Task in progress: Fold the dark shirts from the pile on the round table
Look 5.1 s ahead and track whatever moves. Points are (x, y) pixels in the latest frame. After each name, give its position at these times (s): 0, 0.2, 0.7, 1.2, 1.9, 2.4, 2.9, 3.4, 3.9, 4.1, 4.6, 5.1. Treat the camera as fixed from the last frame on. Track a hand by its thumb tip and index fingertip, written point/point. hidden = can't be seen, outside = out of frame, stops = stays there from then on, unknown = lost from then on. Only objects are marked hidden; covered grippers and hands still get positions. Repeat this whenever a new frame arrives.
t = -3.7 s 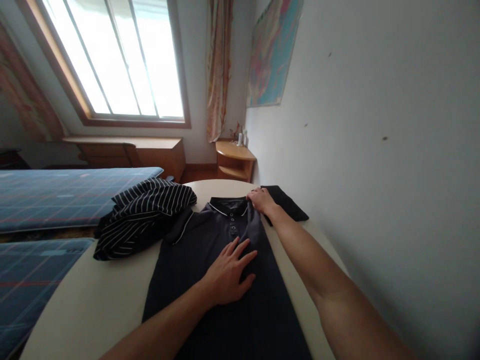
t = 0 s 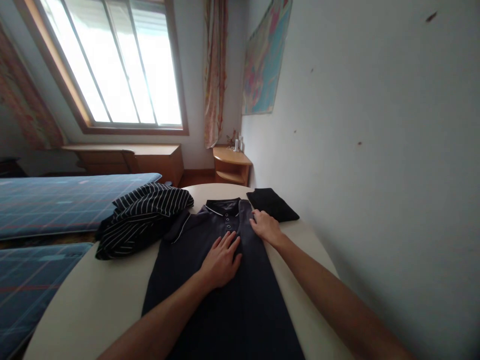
navy polo shirt with white trim: (219, 276) (222, 275) (224, 274) (222, 275) (224, 277) (225, 277) (225, 278) (221, 273) (222, 268) stops
left hand: (240, 255)/(241, 238) (241, 250)/(241, 234) (237, 239)/(238, 228) (186, 236)/(186, 226) (172, 228)/(175, 225) (182, 238)/(180, 222) (164, 223)/(167, 227) (175, 226)/(180, 219) (186, 234)/(190, 228) (188, 237)/(186, 234) (173, 243)/(174, 239) (177, 242)/(178, 236)
right hand: (251, 219)/(252, 215) (245, 222)/(245, 215) (237, 218)/(239, 213) (238, 224)/(240, 218) (224, 236)/(222, 228) outside (185, 297)/(181, 286) (207, 218)/(203, 208) (204, 205)/(203, 204) (202, 205)/(198, 201) (195, 210)/(192, 198) (191, 217)/(194, 209)

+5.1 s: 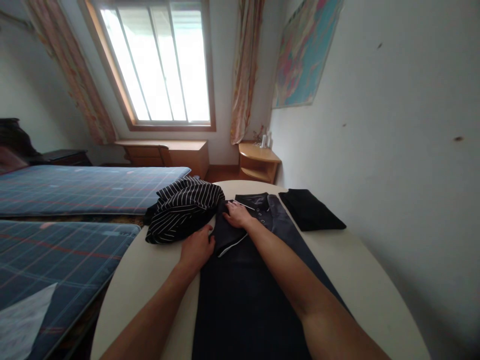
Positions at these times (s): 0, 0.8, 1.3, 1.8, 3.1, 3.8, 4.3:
navy polo shirt with white trim: (256, 269) (256, 273) (256, 271) (256, 271) (268, 273) (275, 276) (268, 261)
left hand: (212, 237)/(211, 231) (213, 238)/(211, 231) (209, 236)/(209, 233) (211, 239)/(211, 230) (248, 232)/(245, 234) (265, 251)/(258, 234) (254, 238)/(251, 224)
right hand: (223, 213)/(225, 205) (235, 213)/(230, 209) (227, 211)/(224, 205) (223, 209)/(218, 200) (243, 208)/(236, 199) (260, 225)/(255, 218) (256, 221)/(256, 212)

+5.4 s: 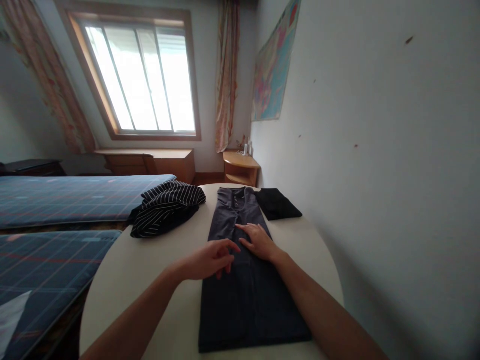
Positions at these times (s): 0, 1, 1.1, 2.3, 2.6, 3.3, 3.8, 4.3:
left hand: (234, 262)/(239, 259) (234, 293)/(246, 299) (235, 297)/(247, 301) (247, 313)/(263, 282) (251, 325)/(264, 279) (228, 239)/(228, 223) stops
right hand: (241, 240)/(236, 225) (237, 215)/(235, 209) (237, 219)/(235, 212) (237, 221)/(236, 218) (237, 220)/(238, 221) (221, 199)/(220, 198) (215, 198)/(220, 197) (217, 192)/(219, 193)

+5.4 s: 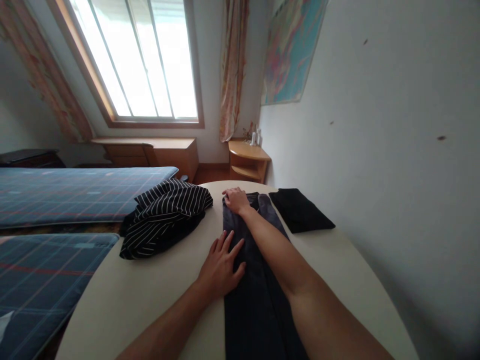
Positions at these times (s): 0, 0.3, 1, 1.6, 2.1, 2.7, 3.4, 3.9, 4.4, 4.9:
left hand: (243, 264)/(244, 240) (243, 265)/(244, 240) (243, 264)/(245, 240) (243, 264)/(244, 239) (243, 263)/(244, 239) (242, 263)/(243, 239) (253, 279)/(264, 279) (259, 286)/(270, 273) (260, 300)/(268, 266) (256, 279)/(256, 252)
right hand: (226, 198)/(223, 195) (219, 201)/(219, 198) (221, 203)/(225, 198) (226, 190)/(226, 190) (235, 195)/(234, 192) (237, 206)/(238, 201) (237, 207)/(233, 205) (236, 209)/(231, 203) (252, 234)/(248, 225) (248, 240)/(250, 225)

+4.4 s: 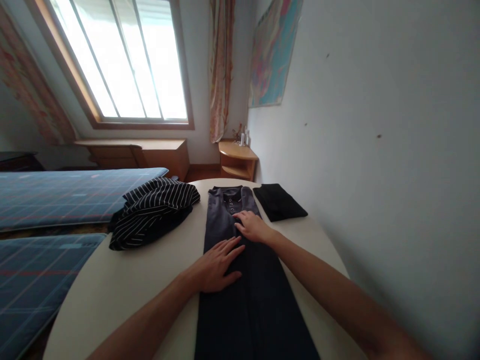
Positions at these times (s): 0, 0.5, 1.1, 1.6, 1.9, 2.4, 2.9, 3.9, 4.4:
left hand: (240, 275)/(247, 247) (237, 260)/(238, 238) (240, 291)/(243, 258) (238, 305)/(250, 303) (245, 315)/(250, 315) (249, 315)/(252, 319) (249, 333)/(249, 333) (249, 354)/(255, 355) (252, 355)/(254, 357)
right hand: (235, 223)/(233, 216) (231, 228)/(235, 216) (235, 238)/(236, 223) (243, 251)/(234, 245) (243, 250)/(235, 245) (242, 247)/(235, 244) (242, 248)/(235, 239) (235, 222)/(235, 217) (231, 218)/(232, 209)

